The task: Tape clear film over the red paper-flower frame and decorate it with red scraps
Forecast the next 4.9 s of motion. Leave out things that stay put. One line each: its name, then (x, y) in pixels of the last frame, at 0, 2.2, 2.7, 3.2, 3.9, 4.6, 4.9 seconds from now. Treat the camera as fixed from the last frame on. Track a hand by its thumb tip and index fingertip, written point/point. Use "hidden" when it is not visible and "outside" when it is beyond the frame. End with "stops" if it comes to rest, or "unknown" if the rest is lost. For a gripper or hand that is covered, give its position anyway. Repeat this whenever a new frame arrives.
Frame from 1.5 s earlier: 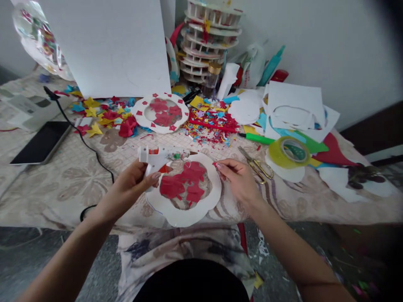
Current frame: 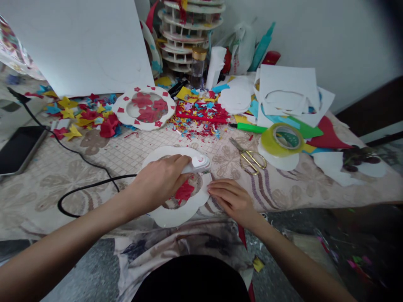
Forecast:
white hot glue gun: (193, 162) hidden (65, 162) (53, 160) stops
right hand: (214, 197)/(205, 192) (219, 176)/(208, 168) (218, 178)/(208, 170) (221, 174)/(213, 168) (221, 176)/(211, 168) (220, 168)/(213, 157) (234, 120)/(227, 118)

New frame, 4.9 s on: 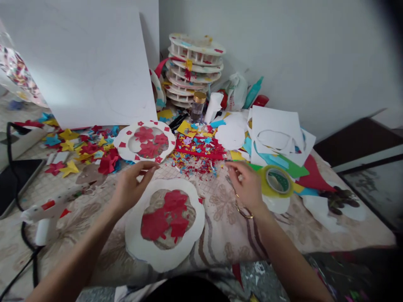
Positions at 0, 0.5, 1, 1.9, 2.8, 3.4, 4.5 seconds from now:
gold-handled scissors: (241, 206) (239, 193) (238, 175) (229, 191) (229, 191) (228, 190) (232, 189)
green highlighter: (254, 167) (254, 167) (254, 167) (245, 153) (240, 145) (242, 152) (242, 152)
right hand: (231, 170)/(225, 166) (246, 204)/(241, 191) (239, 183)/(241, 171) (245, 158)/(243, 155) (241, 151)/(241, 137) (231, 192)/(230, 178) (222, 158)/(217, 155)

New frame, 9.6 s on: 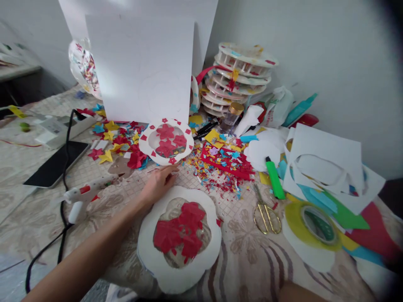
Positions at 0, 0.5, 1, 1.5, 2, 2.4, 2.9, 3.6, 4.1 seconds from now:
left hand: (175, 177)/(179, 172) (176, 177)/(180, 174) (177, 179)/(177, 184) stops

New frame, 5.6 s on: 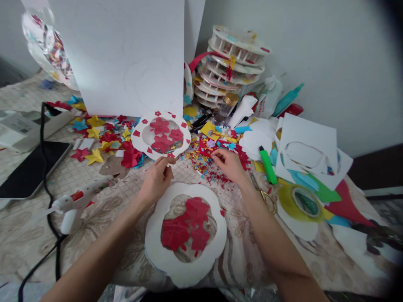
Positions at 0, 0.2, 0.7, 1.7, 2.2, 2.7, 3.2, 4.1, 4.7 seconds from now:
left hand: (169, 169)/(176, 165) (172, 169)/(176, 165) (173, 169)/(177, 164) (178, 171)/(180, 166) (178, 171)/(181, 167) (178, 173)/(182, 169) (178, 173)/(182, 169) (182, 175)/(184, 172) (182, 175)/(183, 171)
right hand: (214, 157)/(211, 158) (216, 156)/(212, 158) (218, 160)/(212, 160) (229, 161)/(222, 161) (228, 160)/(222, 160) (226, 175)/(220, 174) (236, 176)/(231, 176) (239, 176)/(233, 167) (248, 173)/(241, 170)

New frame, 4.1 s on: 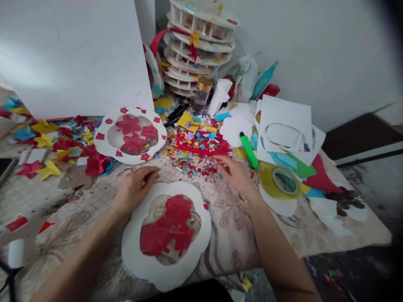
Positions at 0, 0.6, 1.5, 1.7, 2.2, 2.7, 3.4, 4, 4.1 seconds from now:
right hand: (219, 166)/(213, 159) (227, 163)/(221, 160) (231, 162)/(225, 160) (236, 160)/(231, 158) (241, 155)/(239, 154) (231, 154)/(226, 154) (231, 158)/(225, 157) (226, 158)/(225, 157) (226, 158)/(226, 157)

